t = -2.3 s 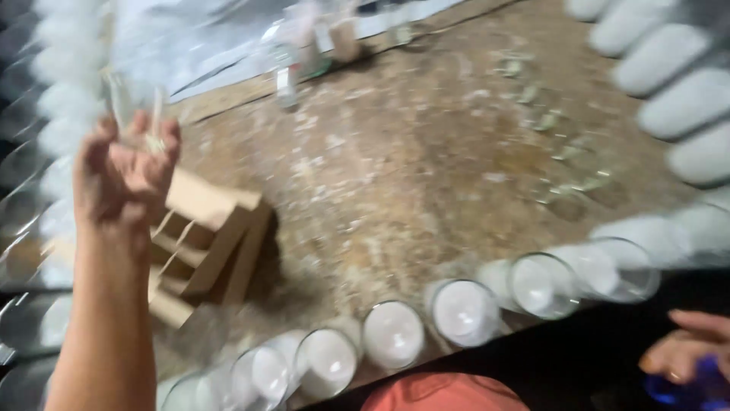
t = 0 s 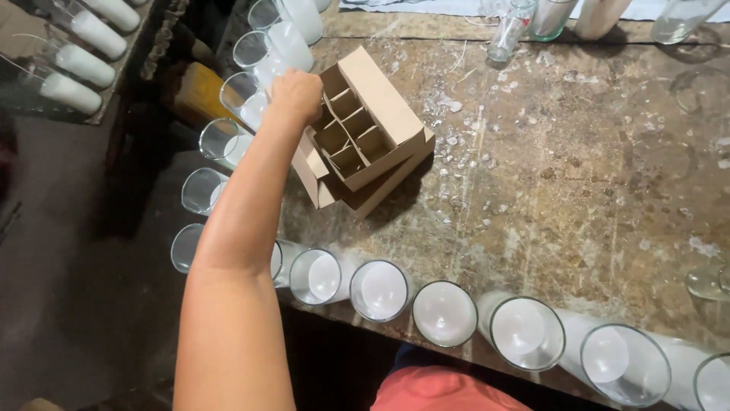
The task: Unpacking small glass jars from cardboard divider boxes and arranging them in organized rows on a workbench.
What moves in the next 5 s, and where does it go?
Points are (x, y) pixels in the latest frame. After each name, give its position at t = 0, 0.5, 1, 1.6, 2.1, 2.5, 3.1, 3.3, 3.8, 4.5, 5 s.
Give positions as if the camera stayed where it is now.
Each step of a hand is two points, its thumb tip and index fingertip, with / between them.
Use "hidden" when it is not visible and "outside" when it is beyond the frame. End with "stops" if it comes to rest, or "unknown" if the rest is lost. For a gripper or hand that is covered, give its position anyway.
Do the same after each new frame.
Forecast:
cardboard divider box: (356, 128) (356, 128) (356, 128) (356, 128) (356, 128) (356, 128) (356, 133) (357, 132) (364, 124) (357, 112) (401, 88)
blue-handled scissors: hidden hidden outside outside outside (507, 241) (386, 86) (385, 91) (444, 83) (483, 87) (515, 91)
small clear glass jar: hidden hidden (501, 111) (648, 270) (666, 276) stops
left hand: (307, 100)/(311, 100) (330, 112)/(311, 103) (497, 101)/(494, 112) (649, 286)/(638, 277) (628, 244)/(640, 231) (362, 103)/(355, 98) (353, 103)/(353, 98) (352, 104)/(361, 103) (328, 90)/(335, 87) (322, 200)/(318, 121) (335, 149)/(330, 89)

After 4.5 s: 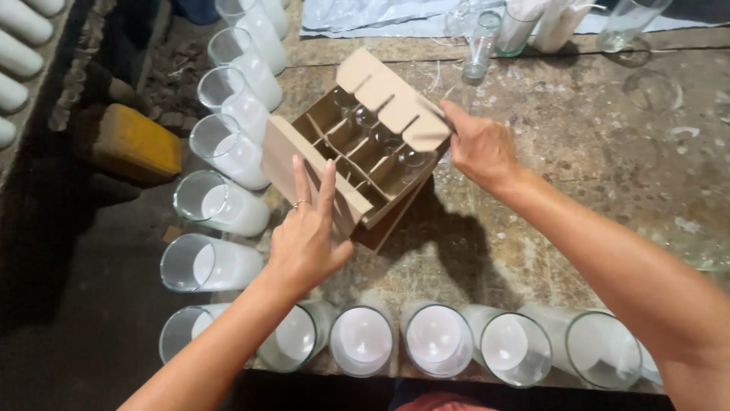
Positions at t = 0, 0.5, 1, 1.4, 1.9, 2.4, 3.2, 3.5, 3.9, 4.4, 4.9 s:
cardboard divider box: (363, 143) (414, 113) (569, 112) (561, 117) (568, 112) (563, 115) (559, 116) (562, 116) (550, 126) (550, 126) (546, 111)
blue-handled scissors: (487, 103) (521, 103) (669, 134) (679, 158) hidden hidden (667, 141) (671, 139) (670, 144) (685, 193) (687, 159)
small clear glass jar: (413, 162) (413, 162) (413, 162) (413, 162) hidden hidden (555, 149) (609, 174) (623, 247) (628, 249) (644, 247)
left hand: (345, 248)/(327, 159) (355, 188)/(351, 123) (479, 165)/(502, 109) (527, 162)/(524, 141) (574, 142)/(586, 120) (576, 156)/(590, 149) (567, 155)/(554, 151) (634, 202)/(638, 149) (628, 267)/(639, 234) (618, 273)/(636, 230) (556, 190)/(557, 175)
right hand: (458, 134)/(439, 109) (515, 109)/(494, 104) (660, 140)/(639, 123) (662, 156)/(649, 136) (670, 170)/(644, 161) (670, 173)/(644, 153) (672, 160)/(657, 130) (664, 150)/(651, 141) (695, 167)/(664, 138) (691, 201)/(684, 199) (624, 142)/(607, 117)

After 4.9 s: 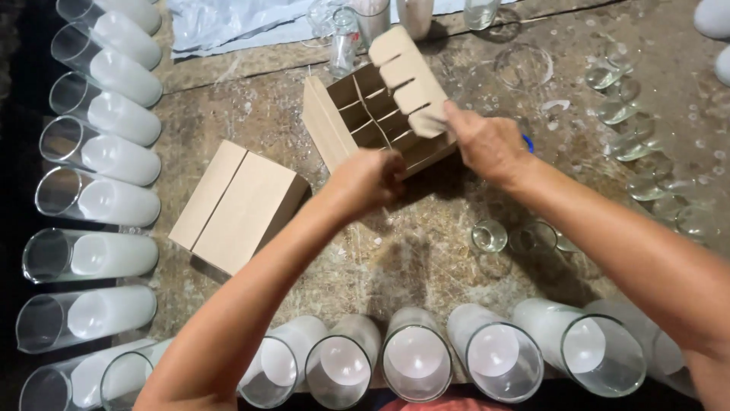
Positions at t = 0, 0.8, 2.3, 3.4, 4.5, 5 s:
cardboard divider box: (376, 114) (396, 123) (400, 110) (393, 118) (403, 117) (403, 125)
blue-handled scissors: (522, 143) (502, 108) (509, 106) (515, 111) (514, 107) (517, 115)
small clear glass jar: hidden (435, 117) (448, 243) stops
small clear glass jar: (409, 93) (409, 93) (408, 85) (395, 198) (407, 245) (407, 245)
left hand: (399, 193)/(401, 176) (439, 142)/(432, 128) (423, 89)/(403, 77) (406, 216)/(414, 189) (374, 90)/(392, 91) (376, 62)/(380, 63)
right hand: (466, 132)/(444, 109) (496, 118)/(489, 118) (501, 114)/(493, 107) (502, 113)/(495, 109) stops

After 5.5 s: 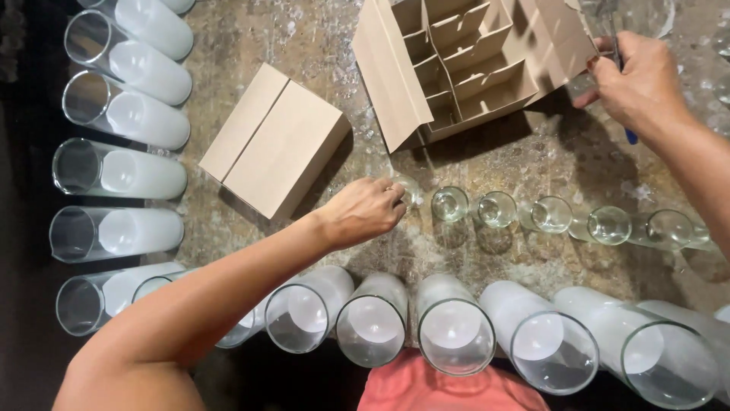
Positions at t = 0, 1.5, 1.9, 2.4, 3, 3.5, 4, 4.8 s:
cardboard divider box: (468, 66) (420, 47) (430, 37) outside outside hidden hidden hidden
cardboard divider box: (274, 143) (274, 143) (274, 143) (274, 143) (274, 143) (274, 143) (294, 135) (316, 111)
blue-handled scissors: (620, 74) (469, 58) (501, 74) (529, 37) (676, 196) (582, 183) (379, 172) (379, 137)
left hand: (397, 205)/(385, 207) (424, 96)/(390, 97) (435, 85)/(384, 53) (312, 0)/outside outside (270, 89)/(252, 50) (264, 135)/(244, 133) (280, 102)/(263, 73)
right hand: (601, 64)/(590, 61) (444, 71)/(470, 44) (475, 74)/(485, 36) (475, 10)/outside (632, 159)/(621, 134) (565, 183)/(545, 161) (345, 155)/(344, 150) (357, 146)/(345, 121)

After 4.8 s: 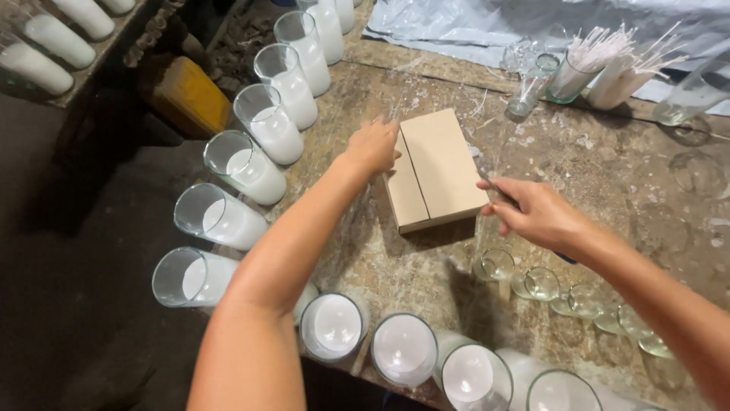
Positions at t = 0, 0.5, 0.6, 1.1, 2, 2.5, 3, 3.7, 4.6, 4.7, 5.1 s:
cardboard divider box: (433, 169) (437, 179) (440, 180) (436, 162) (433, 166) (427, 164) (423, 162) (430, 158) (427, 146) (426, 148) (419, 144)
blue-handled scissors: (513, 205) (499, 224) (493, 214) (462, 205) (490, 213) (482, 179) (483, 204) (477, 206) (467, 195) (467, 196) (464, 191)
left hand: (399, 152)/(393, 127) (408, 201)/(406, 171) (400, 207)/(399, 176) (387, 146)/(385, 137) (393, 118)/(395, 120) (391, 119)/(397, 117) (401, 120)/(391, 119) (414, 123)/(394, 101) (416, 155)/(383, 109) (417, 154)/(386, 110) (366, 144)/(376, 119)
right hand: (494, 207)/(479, 184) (506, 237)/(498, 226) (494, 225)/(489, 218) (430, 210)/(436, 202) (431, 213)/(434, 216) (428, 168)/(425, 166) (451, 218)/(457, 172) (448, 210)/(464, 170) (445, 200)/(461, 166) (444, 199)/(460, 165) (434, 202)/(459, 168)

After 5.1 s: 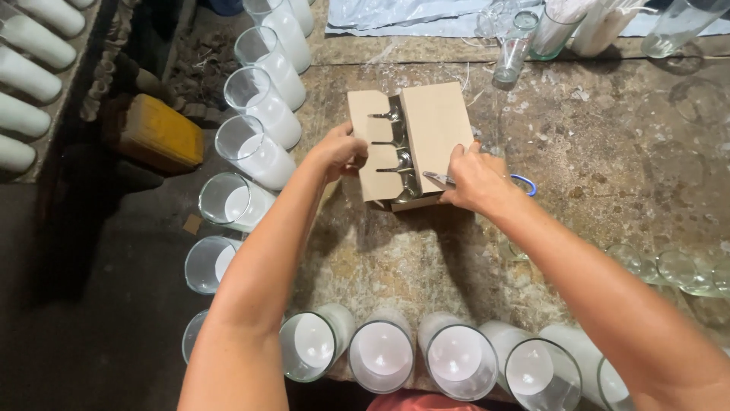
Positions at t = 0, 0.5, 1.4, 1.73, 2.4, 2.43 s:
blue-handled scissors: (473, 183) (482, 170) (553, 196) (604, 225) hidden hidden
small clear glass jar: hidden hidden (464, 224) (470, 239) (477, 244) (477, 244)
left hand: (362, 158)/(364, 128) (376, 150)/(375, 148) (455, 209)/(460, 211) (452, 229)/(466, 227) (393, 199)/(398, 203) (393, 200)/(395, 204)
right hand: (445, 201)/(463, 160) (475, 193)/(478, 156) (499, 183)/(496, 171) (559, 217)/(551, 200) (710, 303)/(694, 267) (714, 306)/(698, 269)

